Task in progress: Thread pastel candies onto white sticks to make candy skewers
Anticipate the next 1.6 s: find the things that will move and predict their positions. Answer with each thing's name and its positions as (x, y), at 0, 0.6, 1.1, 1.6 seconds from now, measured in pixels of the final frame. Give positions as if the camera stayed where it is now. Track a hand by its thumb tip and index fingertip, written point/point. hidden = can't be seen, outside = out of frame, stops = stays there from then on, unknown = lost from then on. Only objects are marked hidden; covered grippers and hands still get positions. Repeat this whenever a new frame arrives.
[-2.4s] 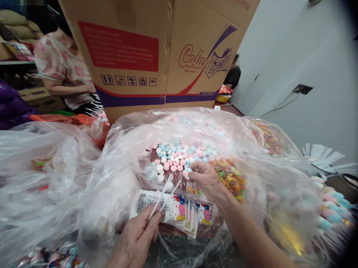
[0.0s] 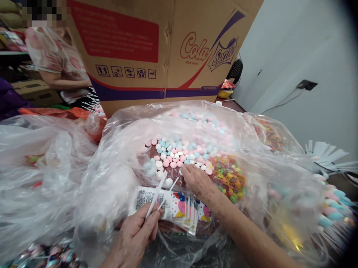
bunch of white sticks: (156, 195) (168, 191) stops
left hand: (161, 209)/(161, 223) (164, 206)/(165, 218) (165, 203)/(164, 217) (167, 204)/(166, 217)
right hand: (188, 175)/(181, 177) (188, 168)/(187, 165) (188, 171)/(185, 166) (185, 175)/(182, 169)

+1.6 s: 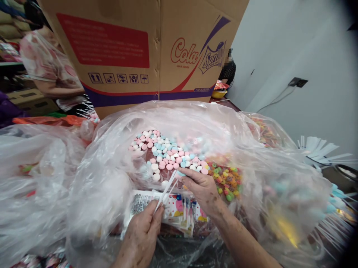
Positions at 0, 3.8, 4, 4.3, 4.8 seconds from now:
bunch of white sticks: (165, 192) hidden hidden hidden (173, 207)
white skewer stick: (169, 193) hidden hidden hidden (183, 209)
blue and pink candy stack: (181, 174) hidden hidden hidden (182, 211)
right hand: (179, 177)/(177, 170) (222, 180)/(218, 179) (221, 181)/(218, 183) (222, 182)/(216, 182) (220, 187)/(217, 181)

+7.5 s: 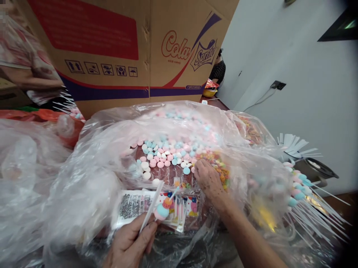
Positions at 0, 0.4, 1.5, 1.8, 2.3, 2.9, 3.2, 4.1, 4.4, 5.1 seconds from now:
bunch of white sticks: (152, 208) (150, 208) (146, 208) (144, 205) (144, 204) (143, 206) (142, 205) (137, 202) stops
white skewer stick: (164, 209) (163, 209) (160, 207) (158, 206) (158, 206) (156, 207) (156, 206) (151, 202) (150, 202) (149, 204)
blue and pink candy stack: (162, 212) (160, 213) (158, 211) (155, 210) (155, 210) (154, 211) (154, 210) (149, 206) (148, 206) (146, 207)
red ring candy: (167, 203) (166, 203) (163, 202) (161, 201) (160, 201) (159, 202) (159, 200) (154, 197) stops
left hand: (157, 222)/(157, 239) (154, 222)/(159, 227) (151, 221)/(156, 226) (149, 221)/(146, 244) (151, 220)/(149, 238) (149, 220)/(149, 239) (149, 219)/(150, 232) (147, 216)/(145, 231) (147, 215)/(144, 231) (141, 218)/(140, 236)
right hand: (196, 168)/(194, 171) (196, 169)/(193, 171) (180, 173)/(175, 175) (185, 168)/(184, 168) (178, 166)/(177, 166) (178, 170)/(173, 170) (181, 169)/(178, 170) (170, 177)/(164, 178) (174, 173)/(165, 172) (172, 174)/(163, 172)

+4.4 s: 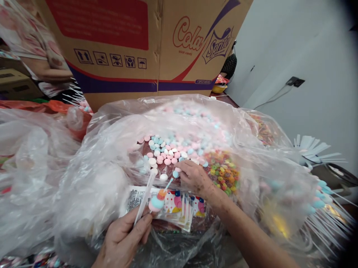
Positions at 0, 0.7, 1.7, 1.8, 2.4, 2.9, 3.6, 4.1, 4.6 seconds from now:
bunch of white sticks: (145, 199) (143, 199) (161, 197) (164, 196) (166, 193) (168, 194) (160, 192) (162, 196) (157, 194)
white skewer stick: (158, 200) (157, 201) (168, 197) (170, 196) (171, 194) (175, 195) (170, 196) (172, 201) (169, 199)
blue and pink candy stack: (156, 204) (154, 205) (166, 200) (168, 199) (170, 197) (174, 197) (168, 199) (170, 203) (167, 203)
red ring candy: (161, 195) (159, 195) (171, 192) (173, 191) (174, 190) (178, 190) (171, 192) (173, 196) (170, 196)
blue and pink candy stack: (177, 173) (176, 173) (186, 173) (188, 174) (186, 176) (185, 180) (176, 184) (177, 189) (174, 188)
left hand: (155, 214)/(152, 229) (150, 216)/(148, 234) (159, 210)/(158, 225) (160, 208)/(158, 226) (165, 208)/(165, 222) (167, 209)/(168, 223) (169, 206)/(164, 227) (168, 211)/(166, 227) (168, 210)/(163, 228)
right hand: (181, 171)/(172, 170) (179, 172)/(171, 170) (188, 172)/(186, 168) (189, 174)/(187, 170) (187, 176)/(183, 168) (188, 184)/(180, 172) (224, 181)/(217, 176) (222, 188)/(219, 187) (202, 183)/(198, 187)

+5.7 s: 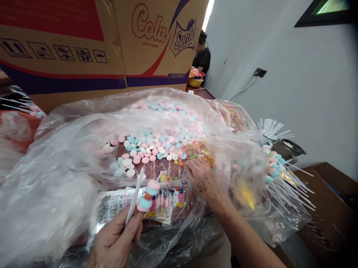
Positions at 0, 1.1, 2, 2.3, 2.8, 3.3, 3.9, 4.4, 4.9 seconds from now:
bunch of white sticks: (135, 197) (135, 199) (148, 199) (147, 199) (128, 198) (114, 198) (103, 197) stops
white skewer stick: (147, 200) (146, 202) (153, 203) (152, 206) (139, 203) (127, 201) (117, 201) stops
blue and pink candy stack: (144, 204) (144, 206) (150, 206) (150, 210) (137, 207) (124, 205) (115, 205) stops
red ring candy: (148, 197) (148, 198) (155, 198) (155, 202) (141, 199) (129, 197) (119, 197) stops
blue and pink candy stack: (153, 188) (152, 189) (160, 192) (159, 196) (146, 191) (132, 189) (123, 187) stops
green ring candy: hidden (173, 172) (166, 179) (162, 188) (151, 180) (137, 179) (128, 177) stops
white and pink candy stack: hidden hidden hidden hidden hidden hidden (166, 166) (143, 160) (144, 162)
left hand: (143, 213)/(141, 230) (142, 213)/(143, 228) (145, 215)/(146, 229) (144, 213)/(145, 232) (136, 212)/(134, 236) (124, 209)/(123, 234) (114, 210)/(113, 236) (117, 206)/(113, 236) (116, 207)/(119, 227)
right hand: (189, 169)/(186, 171) (174, 174)/(176, 171) (166, 185)/(165, 180) (162, 193)/(155, 193) (177, 160)/(172, 160) (175, 163)/(173, 165) (169, 167)/(164, 170) (146, 159)/(144, 160) (147, 162)/(142, 160)

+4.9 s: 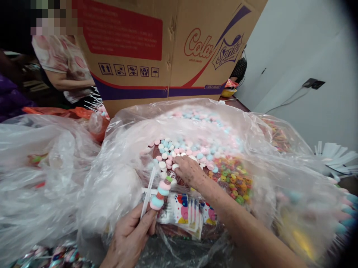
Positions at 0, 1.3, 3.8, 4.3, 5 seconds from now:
bunch of white sticks: (148, 192) (166, 195) hidden (167, 193) (157, 192)
white skewer stick: (158, 199) (171, 201) outside hidden hidden
blue and pink candy stack: (157, 203) (169, 203) hidden hidden hidden
red ring candy: (160, 196) (172, 197) hidden hidden hidden
blue and pink candy stack: (164, 188) (177, 191) hidden hidden hidden
green ring candy: (169, 179) (183, 183) hidden hidden hidden
white and pink candy stack: (175, 167) (189, 176) hidden hidden hidden
left hand: (160, 205)/(157, 225) (165, 209)/(166, 223) unknown
right hand: (178, 167)/(174, 165) (189, 176)/(185, 170) outside/(343, 187) (304, 190)/(300, 168) (174, 183)/(171, 185)

